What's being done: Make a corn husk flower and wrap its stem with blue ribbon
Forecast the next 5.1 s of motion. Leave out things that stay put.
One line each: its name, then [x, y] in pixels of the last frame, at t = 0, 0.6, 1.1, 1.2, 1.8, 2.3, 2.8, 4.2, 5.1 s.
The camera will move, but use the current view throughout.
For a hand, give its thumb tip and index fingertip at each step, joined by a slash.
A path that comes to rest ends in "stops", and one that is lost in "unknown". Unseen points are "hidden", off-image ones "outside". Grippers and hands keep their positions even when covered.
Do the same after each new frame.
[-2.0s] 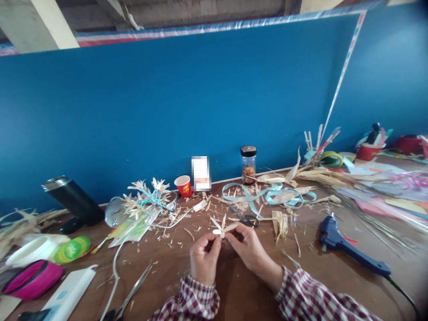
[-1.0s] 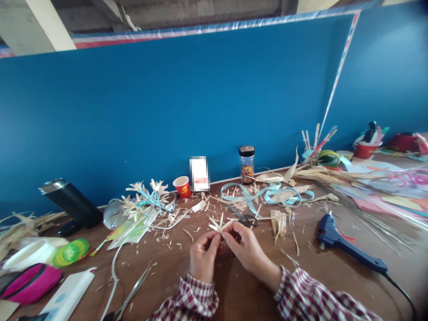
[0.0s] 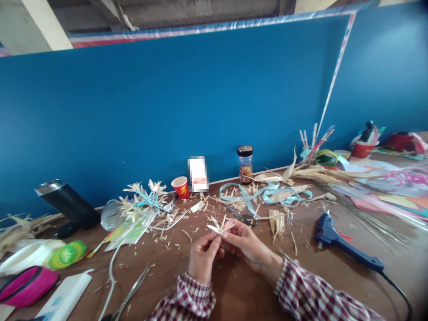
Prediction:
right hand: [224, 234]/[226, 232] [224, 235]/[222, 235] [223, 236]/[222, 238] [223, 235]/[221, 238] [222, 232]/[223, 235] [222, 233]/[223, 236] [222, 234]/[225, 237] [221, 235]/[221, 238] [222, 235]/[220, 238]

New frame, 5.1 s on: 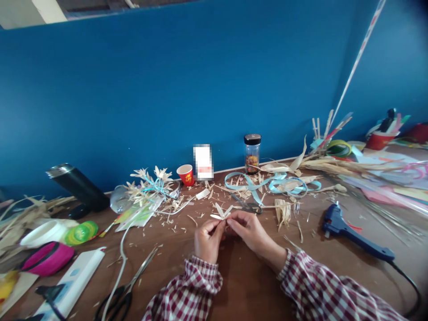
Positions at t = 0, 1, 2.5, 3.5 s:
small corn husk flower: [223, 214] [220, 214] [213, 211] [219, 212]
left hand: [227, 221]/[228, 223] [222, 221]/[227, 225] [218, 216]/[219, 216] [223, 219]/[221, 217]

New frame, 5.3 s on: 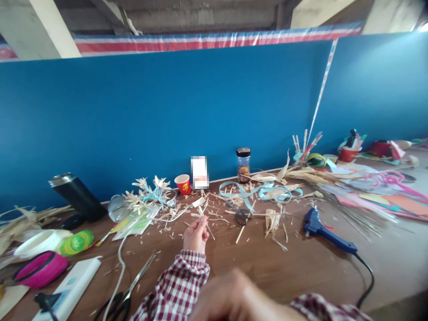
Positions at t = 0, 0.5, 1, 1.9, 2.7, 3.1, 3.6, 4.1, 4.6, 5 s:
small corn husk flower: [201, 215] [195, 215] [198, 213] [198, 213] [218, 221] [221, 222] [224, 220] [221, 219] stops
left hand: [207, 217]/[207, 217] [201, 216]/[200, 216] [203, 216]/[204, 217] [203, 215]/[203, 217] [220, 226]/[222, 230] [221, 229]/[223, 233] [225, 226]/[229, 230] [224, 224]/[225, 229] [223, 224]/[223, 229] [224, 226]/[224, 232]

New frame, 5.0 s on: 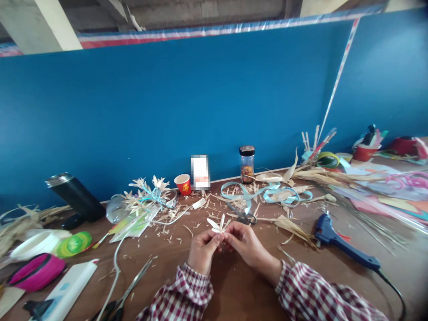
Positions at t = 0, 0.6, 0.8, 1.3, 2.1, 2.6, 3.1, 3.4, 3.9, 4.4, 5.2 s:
small corn husk flower: [219, 226] [215, 223] [214, 222] [215, 222] [219, 226] [219, 238] [220, 236] stops
left hand: [224, 234]/[225, 241] [220, 230]/[219, 232] [218, 230]/[216, 234] [219, 230]/[216, 231] [210, 253]/[205, 242] [211, 263]/[206, 251] [213, 251]/[213, 252] [168, 240]/[172, 241] [229, 250]/[223, 247] [216, 248]/[218, 248] [224, 250]/[218, 251]
right hand: [224, 236]/[226, 238] [221, 236]/[221, 237] [221, 240]/[219, 238] [222, 239]/[220, 242] [228, 246]/[227, 245] [220, 264]/[220, 251] [221, 262]/[220, 249] [223, 262]/[222, 248] [224, 263]/[222, 247] [225, 261]/[227, 245] [227, 260]/[228, 244]

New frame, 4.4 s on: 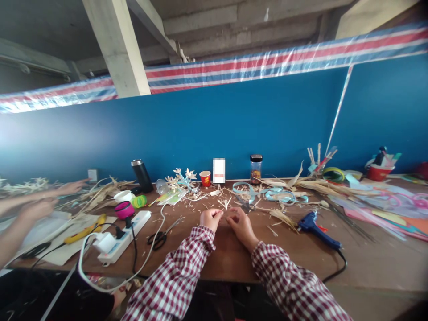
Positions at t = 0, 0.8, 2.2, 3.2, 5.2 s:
left hand: [223, 211]/[224, 213] [227, 210]/[224, 213] [197, 207]/[196, 204] [228, 214]/[227, 214] [230, 204]/[230, 208]
right hand: [227, 218]/[230, 211] [228, 217]/[231, 211] [230, 217]/[231, 211] [227, 218]/[232, 212] [274, 204]/[271, 210]

